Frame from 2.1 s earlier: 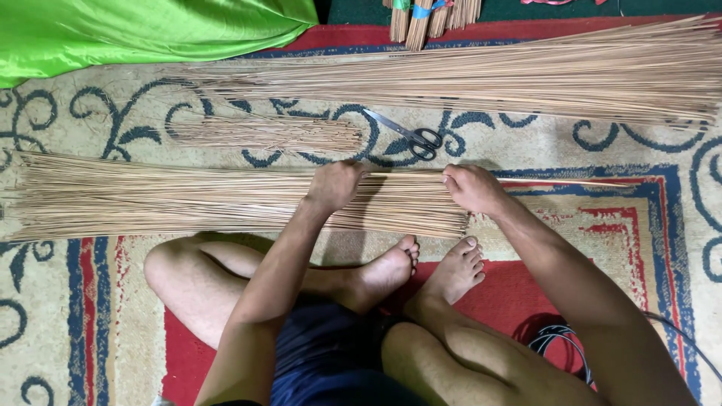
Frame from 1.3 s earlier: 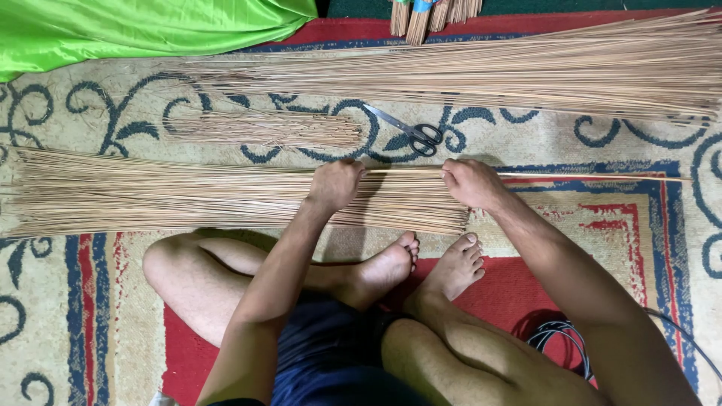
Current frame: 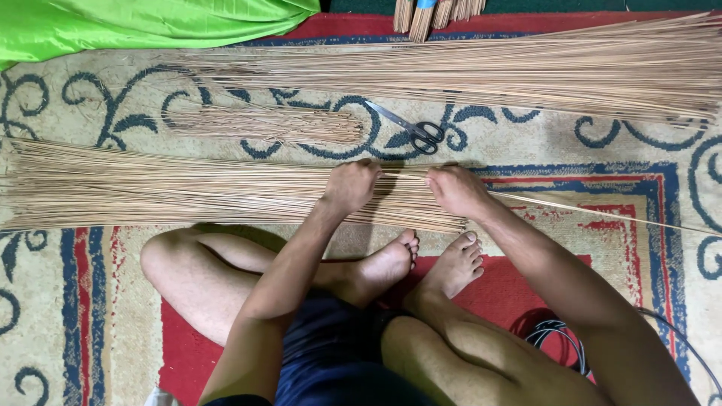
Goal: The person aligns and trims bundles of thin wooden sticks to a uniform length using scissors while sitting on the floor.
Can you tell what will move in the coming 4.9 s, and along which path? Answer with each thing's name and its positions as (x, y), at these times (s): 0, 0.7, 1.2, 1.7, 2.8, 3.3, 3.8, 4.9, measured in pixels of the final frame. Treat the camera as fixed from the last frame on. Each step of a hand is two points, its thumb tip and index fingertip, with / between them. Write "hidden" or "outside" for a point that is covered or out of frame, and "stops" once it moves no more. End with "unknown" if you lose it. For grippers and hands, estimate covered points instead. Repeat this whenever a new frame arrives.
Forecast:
black-handled scissors: (411, 129) (411, 129) (411, 129) (411, 129) (400, 137) (371, 147) (356, 146) (348, 149)
small bunch of long thin sticks: (508, 196) (516, 188) (520, 200) (517, 203) (481, 198) (473, 199) (461, 196) (461, 193)
left hand: (373, 178)/(375, 177) (364, 171)/(356, 168) (367, 157)/(371, 144) (350, 166)/(357, 153) (342, 161)/(348, 150) (347, 158)/(354, 149) (347, 155)/(355, 149) (346, 159)/(356, 156)
right hand: (432, 186)/(430, 188) (436, 175)/(435, 181) (428, 179)/(426, 186) (417, 168)/(418, 176) (401, 161)/(413, 148) (383, 169)/(398, 151) (373, 149)/(379, 137) (360, 149)/(365, 135)

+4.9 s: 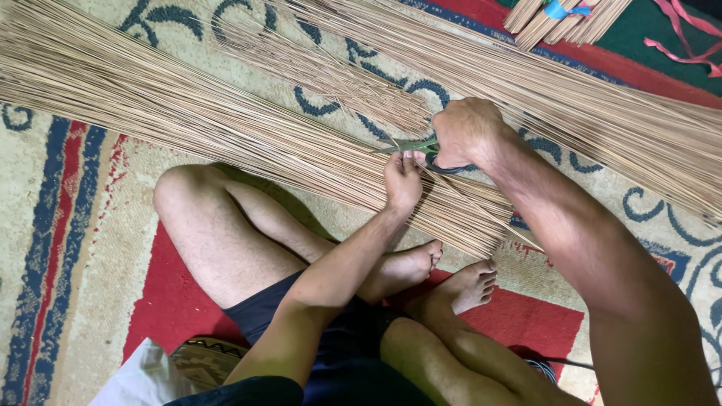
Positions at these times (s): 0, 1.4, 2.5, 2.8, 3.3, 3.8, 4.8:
black-handled scissors: (424, 148) (488, 134) stops
small bunch of long thin sticks: (517, 232) (557, 239) (498, 195) (470, 194) (430, 169) (359, 148) (319, 132)
left hand: (407, 151)/(418, 152) (362, 114)/(373, 104) (400, 167)/(401, 160) (441, 190)/(443, 188) (405, 166)/(401, 162) (415, 171)/(411, 164) (447, 180)/(448, 178)
right hand: (442, 155)/(448, 139) (471, 182)/(465, 190) (490, 203)/(484, 201) (464, 199)/(454, 195) (490, 199)/(489, 199) (481, 197)/(480, 197) (520, 207)/(514, 209)

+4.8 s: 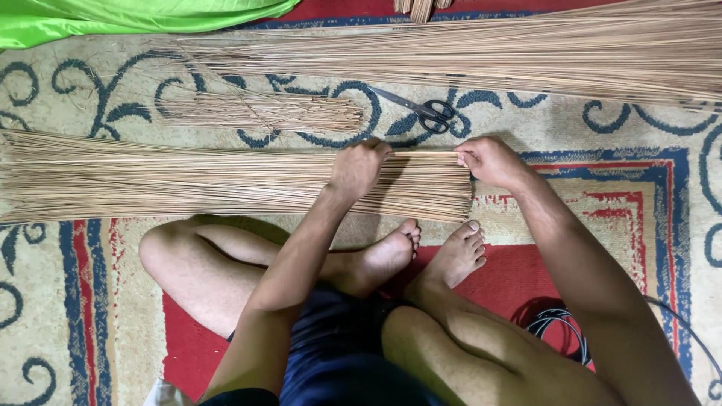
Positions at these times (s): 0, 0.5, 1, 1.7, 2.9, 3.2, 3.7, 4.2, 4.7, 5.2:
thin stick offcuts: (231, 90) (231, 90) (231, 90) (231, 90) (214, 86) (206, 85) (219, 97) (229, 106) hidden hidden
left hand: (383, 161)/(385, 158) (375, 179)/(379, 181) (369, 173)/(366, 153) (367, 169)/(362, 151) (274, 150)/(280, 144) (267, 149)/(273, 146) (247, 143)/(251, 143) (253, 141)/(256, 140) (258, 144)/(263, 138) (262, 146)/(266, 138)
right hand: (462, 161)/(458, 165) (466, 174)/(464, 172) (494, 151)/(482, 162) (452, 156)/(472, 134) (274, 131)/(290, 137) (272, 129)/(285, 135) (272, 134)/(281, 135) (304, 131)/(313, 130) (252, 114)/(252, 92) (255, 120)/(251, 99)

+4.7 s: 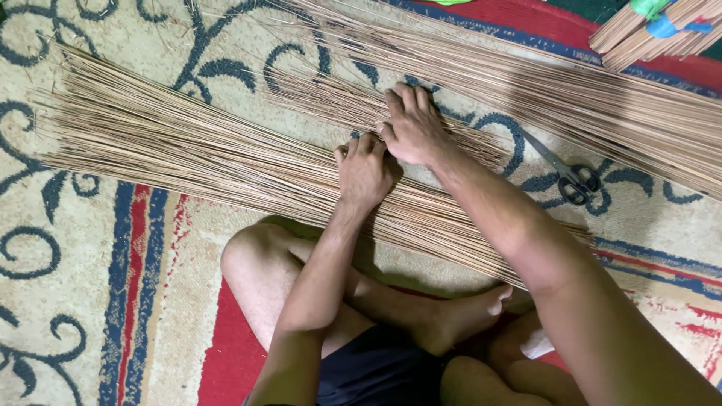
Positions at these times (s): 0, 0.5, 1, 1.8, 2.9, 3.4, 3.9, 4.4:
single long thin stick: hidden hidden hidden (479, 83) (585, 206) (611, 232) (599, 232) (528, 219)
left hand: (379, 164)/(385, 156) (380, 164)/(386, 156) (380, 164)/(384, 155) (382, 164)/(390, 153) (395, 177)/(403, 176) (489, 218)/(491, 216) (469, 210)/(470, 207) (468, 213)/(477, 210)
right hand: (385, 127)/(389, 97) (385, 134)/(386, 106) (372, 126)/(368, 99) (437, 87)/(433, 82) (496, 194)/(492, 192) (519, 222)/(514, 219) (558, 226)/(555, 223) (562, 234)/(560, 232)

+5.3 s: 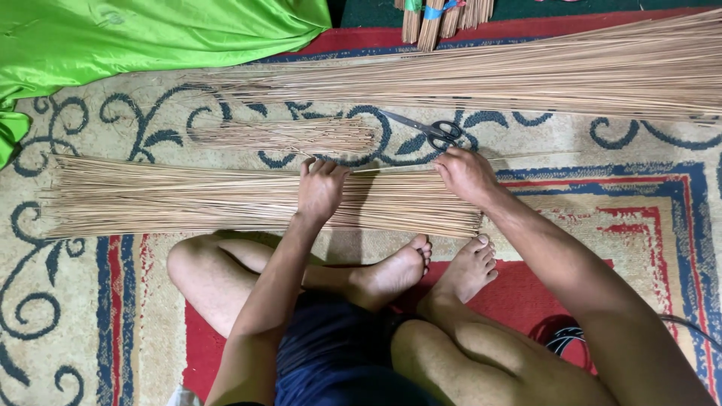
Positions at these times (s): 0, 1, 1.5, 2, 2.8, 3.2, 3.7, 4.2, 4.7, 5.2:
single long thin stick: (333, 174) (275, 184) hidden hidden hidden hidden hidden hidden hidden hidden
left hand: (348, 175)/(347, 174) (379, 173)/(384, 172) (377, 175)/(377, 174) (375, 181)/(374, 181) (373, 183)/(373, 182) (373, 185)/(373, 184) (372, 184)/(373, 182) (359, 157)/(363, 155) (361, 152)/(367, 154) (370, 156)/(370, 163)
right hand: (438, 170)/(438, 168) (424, 169)/(422, 168) (468, 178)/(464, 172) (463, 185)/(468, 186) (464, 183)/(467, 183) (464, 188)/(469, 188) (466, 188)/(466, 184) (475, 132)/(483, 121) (481, 126)/(492, 111) (483, 126)/(499, 112)

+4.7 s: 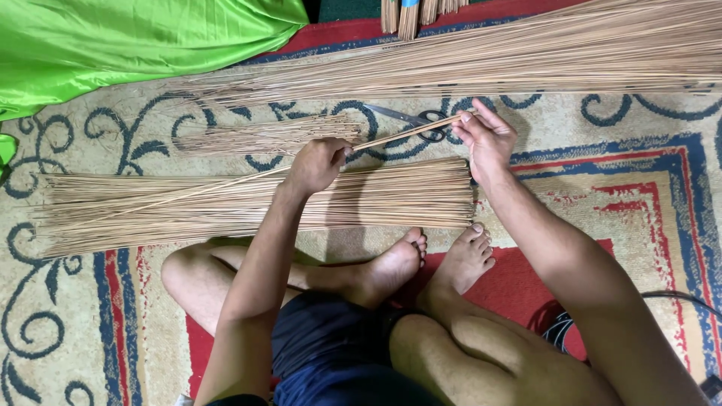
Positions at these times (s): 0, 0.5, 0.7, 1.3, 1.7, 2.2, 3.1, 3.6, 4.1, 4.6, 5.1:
small bunch of long thin sticks: (276, 170) (278, 177) (277, 175) (295, 180) (325, 169) (357, 170) (424, 165) (451, 168) (486, 168) (511, 170) (528, 187)
left hand: (345, 152)/(351, 153) (354, 155)/(356, 162) (353, 154)/(354, 162) (379, 170)/(381, 174) (350, 166)/(351, 168) (373, 172)/(374, 173) (352, 173)/(353, 172) (371, 177)/(377, 176) (363, 175)/(369, 174) (359, 178)/(362, 179) (374, 180)/(377, 180)
right hand: (464, 116)/(475, 100) (467, 116)/(482, 101) (466, 118)/(481, 103) (401, 173)/(398, 169) (443, 165)/(441, 166) (412, 173)/(408, 173) (428, 170)/(425, 170) (406, 175)/(404, 175) (404, 174)/(404, 170) (431, 174)/(432, 175) (412, 181)/(415, 184)

